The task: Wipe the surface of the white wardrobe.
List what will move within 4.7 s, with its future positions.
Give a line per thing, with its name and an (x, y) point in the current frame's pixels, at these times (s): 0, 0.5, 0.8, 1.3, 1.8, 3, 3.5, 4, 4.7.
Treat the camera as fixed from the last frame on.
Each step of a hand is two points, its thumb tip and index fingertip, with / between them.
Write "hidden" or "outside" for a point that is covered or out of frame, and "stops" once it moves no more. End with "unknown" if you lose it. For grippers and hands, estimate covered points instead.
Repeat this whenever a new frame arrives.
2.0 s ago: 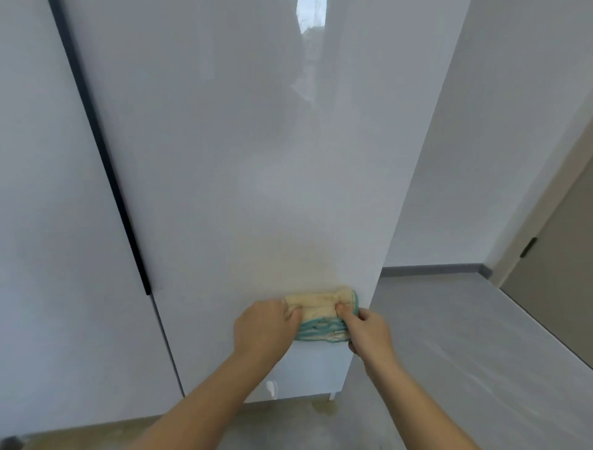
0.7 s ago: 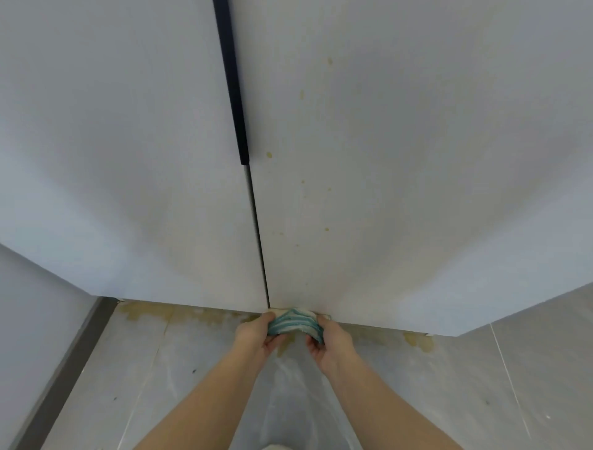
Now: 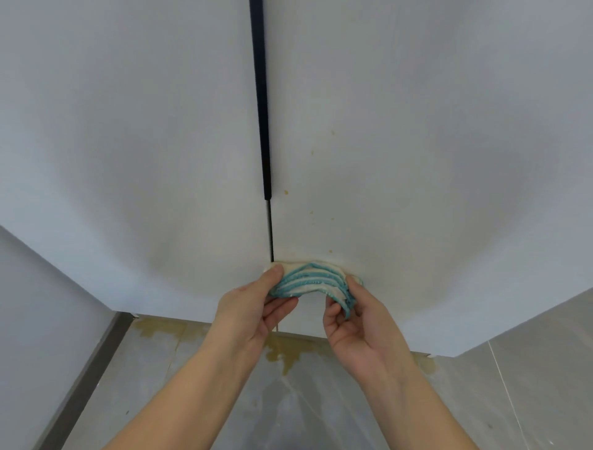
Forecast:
yellow cloth with teal trim: (313, 279) (334, 201) (345, 133) (402, 87) (344, 362) (343, 327) (383, 272) (508, 119) (399, 356)
left hand: (283, 269)/(289, 275) (289, 182)/(298, 192) (284, 102)/(294, 115) (318, 50)/(340, 67) (322, 350)/(321, 354) (321, 318)/(320, 324) (346, 254)/(346, 261) (434, 77)/(440, 91) (374, 345)/(376, 348)
right hand: (337, 276)/(333, 279) (377, 196)/(367, 199) (398, 122)/(385, 133) (481, 75)/(463, 65) (361, 353)/(358, 359) (361, 325)/(362, 328) (414, 270)/(412, 271) (571, 115)/(587, 116) (416, 356)/(416, 358)

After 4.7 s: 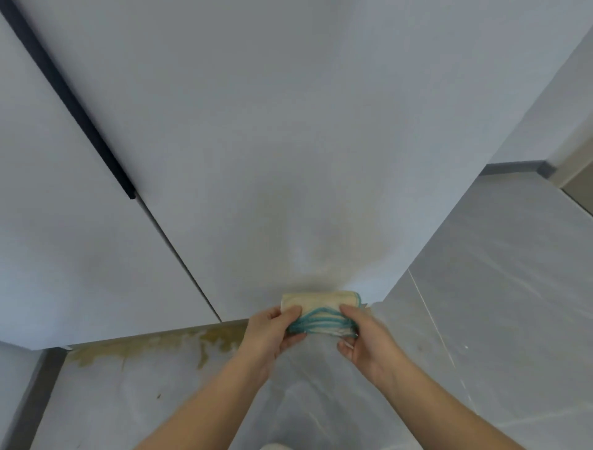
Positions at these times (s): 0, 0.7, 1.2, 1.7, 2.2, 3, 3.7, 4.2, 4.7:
yellow cloth with teal trim: (322, 314) (316, 315) (324, 275) (344, 202) (410, 117) (362, 315) (380, 277) (471, 102) outside
left hand: (299, 310)/(302, 312) (301, 315)/(301, 316) (299, 272)/(303, 275) (305, 192)/(310, 196) (339, 125)/(354, 123) (348, 317)/(346, 318) (357, 277)/(361, 281) (425, 101)/(429, 109) outside
right hand: (336, 309)/(336, 311) (328, 311)/(331, 311) (339, 269)/(342, 270) (368, 192)/(374, 191) (455, 125)/(445, 107) (376, 311)/(377, 312) (396, 270)/(393, 270) (502, 93)/(503, 87) outside

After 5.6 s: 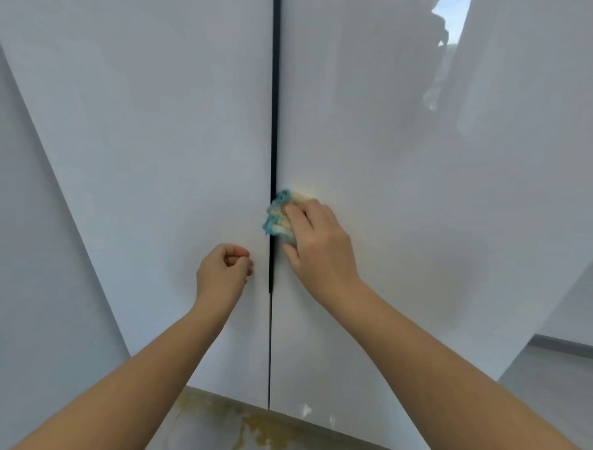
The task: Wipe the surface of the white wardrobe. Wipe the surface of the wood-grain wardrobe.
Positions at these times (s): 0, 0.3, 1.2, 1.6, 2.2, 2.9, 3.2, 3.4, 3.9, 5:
yellow cloth with teal trim: (285, 213) (279, 291) (269, 299) (271, 293) (281, 85) outside hidden hidden hidden hidden
left hand: (241, 261)/(249, 254) (240, 278)/(245, 271) (247, 297)/(247, 307) (252, 283)/(248, 297) (247, 83)/(247, 92) outside unknown
right hand: (289, 235)/(287, 210) (292, 310)/(284, 294) (271, 297)/(275, 292) (269, 290)/(271, 286) (273, 67)/(277, 86) unknown

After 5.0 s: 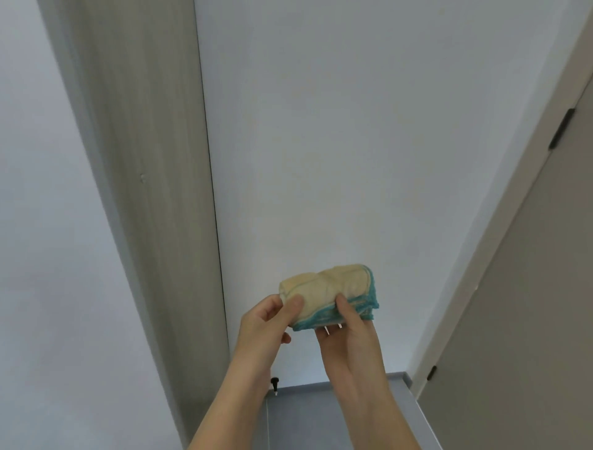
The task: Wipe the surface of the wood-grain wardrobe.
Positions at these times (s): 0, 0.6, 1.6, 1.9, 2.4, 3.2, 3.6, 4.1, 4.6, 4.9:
yellow cloth with teal trim: (328, 296) (277, 184) outside hidden outside outside outside outside hidden hidden
left hand: (301, 298)/(305, 305) (230, 178)/(240, 176) unknown
right hand: (333, 296)/(333, 279) (283, 176)/(272, 169) outside unknown

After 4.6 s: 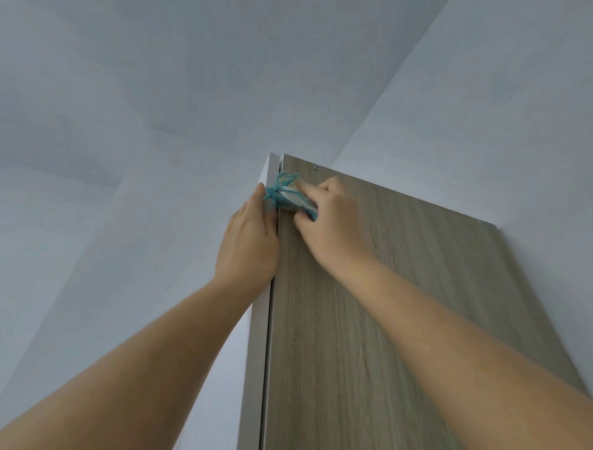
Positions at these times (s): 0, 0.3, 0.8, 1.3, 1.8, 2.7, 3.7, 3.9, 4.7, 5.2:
yellow cloth with teal trim: (290, 195) (303, 201) (393, 215) (489, 244) (510, 257) (311, 232) (430, 252) (473, 263) (477, 297) (309, 305)
left hand: (268, 203)/(261, 177) (265, 216)/(257, 191) (260, 221)/(261, 237) (271, 223)/(265, 236) (272, 226)/(266, 226) (268, 228)/(263, 208) (268, 269)/(248, 240) (270, 271)/(256, 263) (269, 272)/(253, 243) (262, 270)/(255, 245)
right hand: (302, 205)/(292, 182) (315, 213)/(303, 184) (403, 225)/(398, 201) (493, 258)/(497, 257) (526, 271)/(526, 272) (320, 252)/(318, 220) (439, 267)/(435, 243) (483, 278)/(480, 262) (482, 316)/(480, 297) (316, 335)/(320, 287)

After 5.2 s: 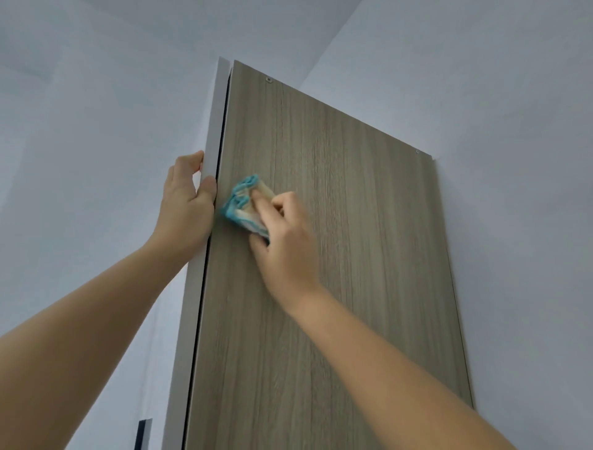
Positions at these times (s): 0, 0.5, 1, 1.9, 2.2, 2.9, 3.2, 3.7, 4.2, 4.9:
yellow cloth with teal trim: (247, 206) (232, 223) (363, 215) (410, 250) (340, 252) (210, 324) (322, 290) (440, 284) (421, 301) (210, 376)
left hand: (207, 174)/(202, 152) (201, 184)/(199, 159) (203, 224)/(189, 195) (202, 226)/(192, 195) (201, 226)/(191, 194) (203, 229)/(192, 199) (206, 265)/(182, 230) (205, 275)/(183, 238) (201, 277)/(183, 238) (203, 274)/(192, 242)
right hand: (251, 229)/(257, 192) (240, 240)/(238, 204) (367, 233)/(371, 206) (412, 266)/(414, 257) (343, 271)/(345, 247) (222, 334)/(213, 293) (330, 304)/(329, 271) (446, 303)/(447, 292) (426, 320)/(426, 304) (216, 402)/(218, 349)

